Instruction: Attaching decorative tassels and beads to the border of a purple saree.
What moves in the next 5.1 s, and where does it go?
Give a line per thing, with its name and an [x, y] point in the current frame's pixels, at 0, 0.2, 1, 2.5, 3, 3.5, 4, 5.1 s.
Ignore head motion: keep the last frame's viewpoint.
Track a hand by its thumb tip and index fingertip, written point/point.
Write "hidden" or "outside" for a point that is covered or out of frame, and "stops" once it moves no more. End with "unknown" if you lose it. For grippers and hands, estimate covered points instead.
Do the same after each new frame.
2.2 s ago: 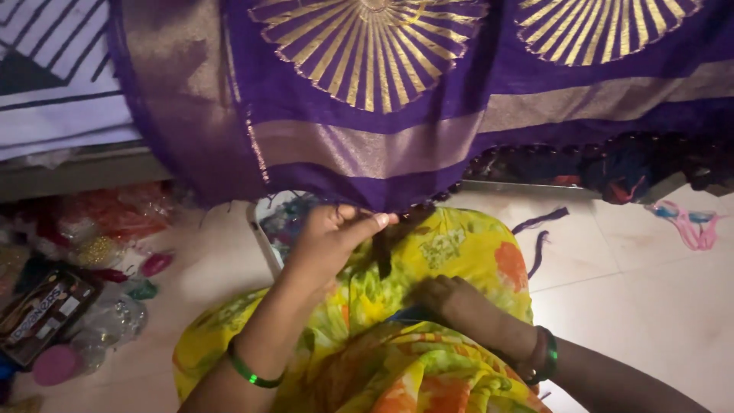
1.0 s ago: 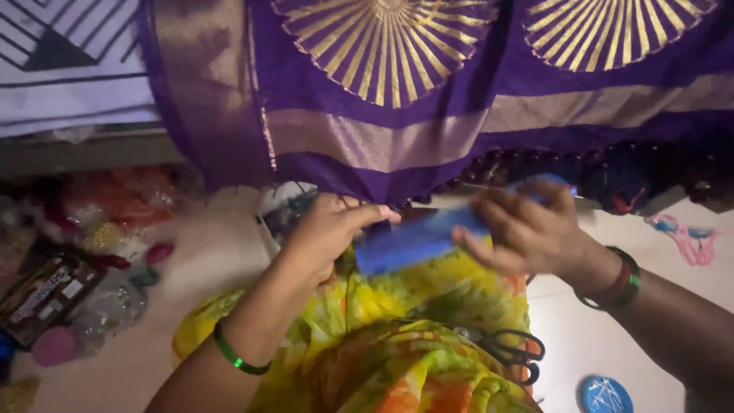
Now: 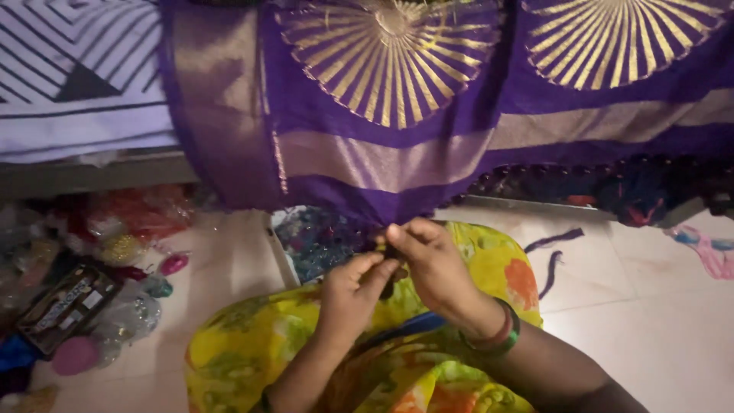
purple saree with gold pattern: [436, 112] [435, 111] [425, 129] [434, 105] [438, 102] [442, 101] stops
dark purple tassel thread bundle: [388, 275] [392, 261] [391, 248] [392, 249] [386, 250] [380, 250] [374, 277] [375, 262]
thin gold thread: hidden hidden [375, 82] [393, 265] [397, 272] hidden hidden hidden
left hand: [389, 260]/[388, 255] [381, 236]/[369, 215] [391, 242]/[396, 237] [380, 241]/[391, 237] [375, 236]/[386, 233] [368, 235]/[379, 232] [383, 250]/[387, 243] [369, 244]/[374, 239]
right hand: [396, 228]/[390, 240] [401, 243]/[391, 254] [388, 85]/[380, 69] [398, 282]/[395, 263] [407, 282]/[421, 258] [442, 263]/[462, 256] [380, 244]/[370, 229] [386, 251]/[380, 237]

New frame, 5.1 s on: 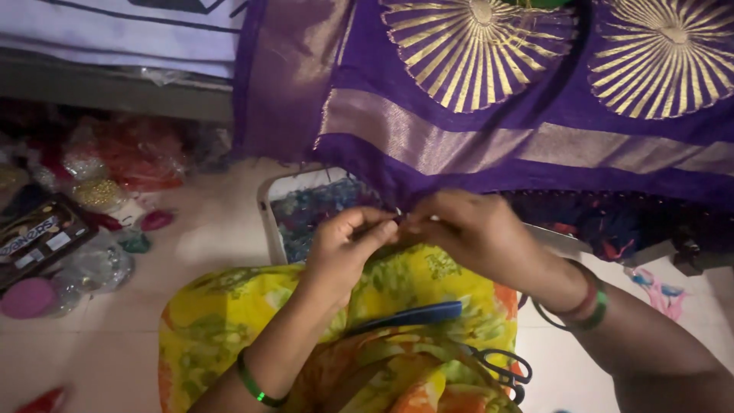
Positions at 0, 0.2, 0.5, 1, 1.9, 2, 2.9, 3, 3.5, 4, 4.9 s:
purple saree with gold pattern: [502, 102] [501, 100] [503, 102] [487, 100] [494, 101] [489, 102] [500, 108] [502, 105] [481, 107] [474, 106] [482, 106]
dark purple tassel thread bundle: [392, 244] [391, 244] [394, 226] [396, 231] hidden hidden hidden hidden [396, 238] [395, 237] [394, 222]
left hand: [391, 225]/[395, 221] [391, 228]/[396, 225] [386, 222]/[390, 218] [385, 227]/[387, 222] [371, 226]/[371, 223] [378, 232]/[377, 218] [384, 228]/[382, 223] [381, 231]/[378, 232] [392, 231]/[389, 222] [400, 237]/[388, 226] [405, 241]/[403, 240]
right hand: [416, 232]/[413, 217] [419, 234]/[418, 216] [420, 231]/[423, 214] [424, 230]/[426, 207] [387, 200]/[377, 191] [391, 215]/[373, 194] [391, 208]/[384, 197] [395, 204]/[384, 199] [411, 220]/[406, 218] [405, 220]/[401, 220] [426, 250]/[419, 233]

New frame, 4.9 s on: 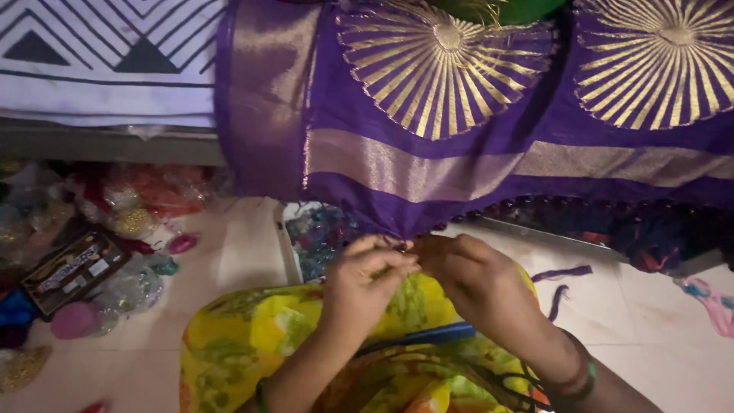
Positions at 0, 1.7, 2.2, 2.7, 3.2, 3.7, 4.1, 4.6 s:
dark purple tassel thread bundle: [399, 245] [405, 256] [405, 253] [406, 255] [404, 259] [401, 273] [401, 270] [407, 261]
thin gold thread: [401, 245] [410, 261] stops
left hand: [411, 265]/[409, 263] [415, 278]/[413, 273] [419, 277]/[414, 273] [422, 284]/[416, 277] [415, 285]/[404, 279] [389, 258]/[406, 235] [397, 262]/[390, 259] [395, 257]/[389, 261]
right hand: [429, 275]/[420, 259] [504, 336]/[505, 307] unknown

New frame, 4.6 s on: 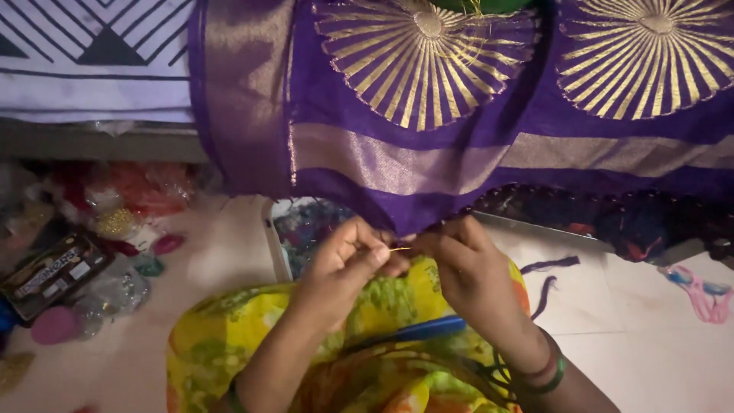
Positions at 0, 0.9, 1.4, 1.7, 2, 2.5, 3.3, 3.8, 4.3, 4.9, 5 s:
black-handled scissors: [484, 371] [484, 371] [484, 371] [484, 371] [484, 371] [484, 371] [477, 368] [511, 380] [487, 310] [477, 310] [472, 302]
purple saree with gold pattern: [463, 117] [475, 115] [484, 125] [505, 127] [510, 130] [502, 128] [491, 131] stops
dark purple tassel thread bundle: [398, 250] [402, 276] [409, 268] [418, 284] [397, 261] [425, 276] [404, 233] [411, 233] [397, 238] [397, 247] [397, 250]
thin gold thread: [400, 249] [411, 251] [418, 252] [438, 253] hidden hidden hidden hidden hidden hidden hidden
left hand: [386, 246]/[379, 251] [397, 260]/[393, 260] [400, 261]/[395, 259] [418, 265]/[412, 260] [423, 265]/[418, 259] [392, 240]/[391, 244] [379, 239]/[378, 240] [386, 234]/[383, 235] [376, 242]/[375, 243] stops
right hand: [439, 256]/[417, 243] [413, 272]/[406, 254] [435, 262]/[430, 251] [447, 256]/[455, 260] [438, 269]/[441, 257] [447, 252]/[451, 250] [504, 398]/[499, 372] [524, 403]/[511, 386] [508, 368]/[511, 356] [525, 371]/[520, 363] [515, 365]/[516, 358]

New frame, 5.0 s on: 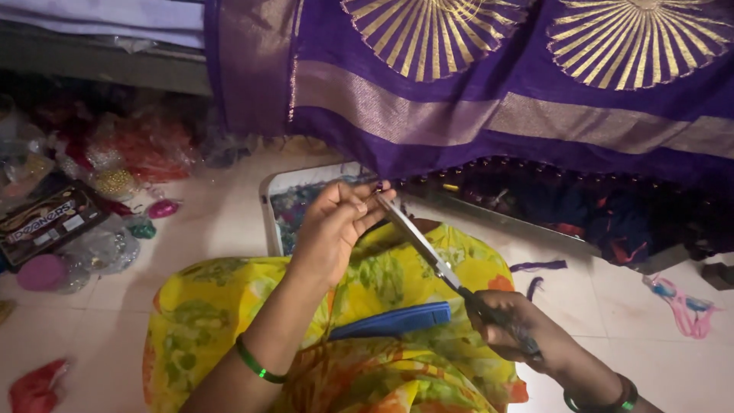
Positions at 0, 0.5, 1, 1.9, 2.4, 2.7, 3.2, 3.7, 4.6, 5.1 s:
black-handled scissors: [448, 276] [483, 269] [484, 249] [448, 225] [446, 308] [427, 282] stops
purple saree with gold pattern: [462, 77] [460, 75] [476, 81] [462, 75] [462, 75] [462, 75] [462, 75] [439, 75] [442, 75] [436, 74]
dark purple tassel thread bundle: [377, 213] [364, 212] [374, 227] [380, 220] [376, 244] [409, 264] [411, 219] [434, 214] [383, 227] [373, 203]
left hand: [360, 203]/[356, 204] [376, 175]/[371, 175] [382, 202]/[388, 201] [381, 202]/[377, 197] [380, 241]/[388, 242] [399, 243]/[412, 245] [374, 184]/[372, 170] [372, 168]/[377, 179] [355, 204]/[358, 202] [351, 205]/[356, 207]
right hand: [485, 337]/[488, 335] [500, 327]/[504, 309] [492, 309]/[511, 281] [462, 277]/[485, 259] [481, 348]/[468, 329] [406, 298]/[405, 254] [435, 221]/[433, 212] [454, 215]/[456, 209] [391, 210]/[384, 191] [389, 204]/[373, 188]

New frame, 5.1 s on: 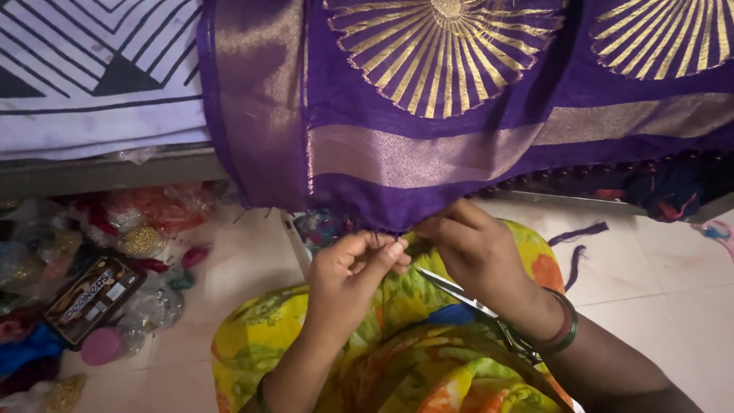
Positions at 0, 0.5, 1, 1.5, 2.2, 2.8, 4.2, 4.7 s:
black-handled scissors: [483, 309] [483, 309] [483, 309] [483, 309] [483, 309] [483, 309] [483, 309] [461, 298]
purple saree with gold pattern: [475, 104] [473, 104] [474, 103] [489, 95] [483, 105] [472, 107] [478, 102] [476, 97]
dark purple tassel thread bundle: [420, 243] [417, 244] [409, 251] [401, 259] [428, 223] [408, 265] [428, 262] [388, 235]
left hand: [397, 249]/[401, 248] [396, 251]/[403, 249] [399, 255]/[401, 252] [396, 230]/[413, 228] [421, 246]/[429, 255] [408, 224]/[433, 233] [394, 247]/[391, 241] [384, 230]/[381, 226]
right hand: [437, 240]/[419, 229] [434, 237]/[418, 227] [416, 258]/[401, 242] [440, 244]/[436, 240] [509, 174]/[522, 173] [447, 227]/[447, 218] [518, 254]/[507, 246] [445, 319]/[443, 313]

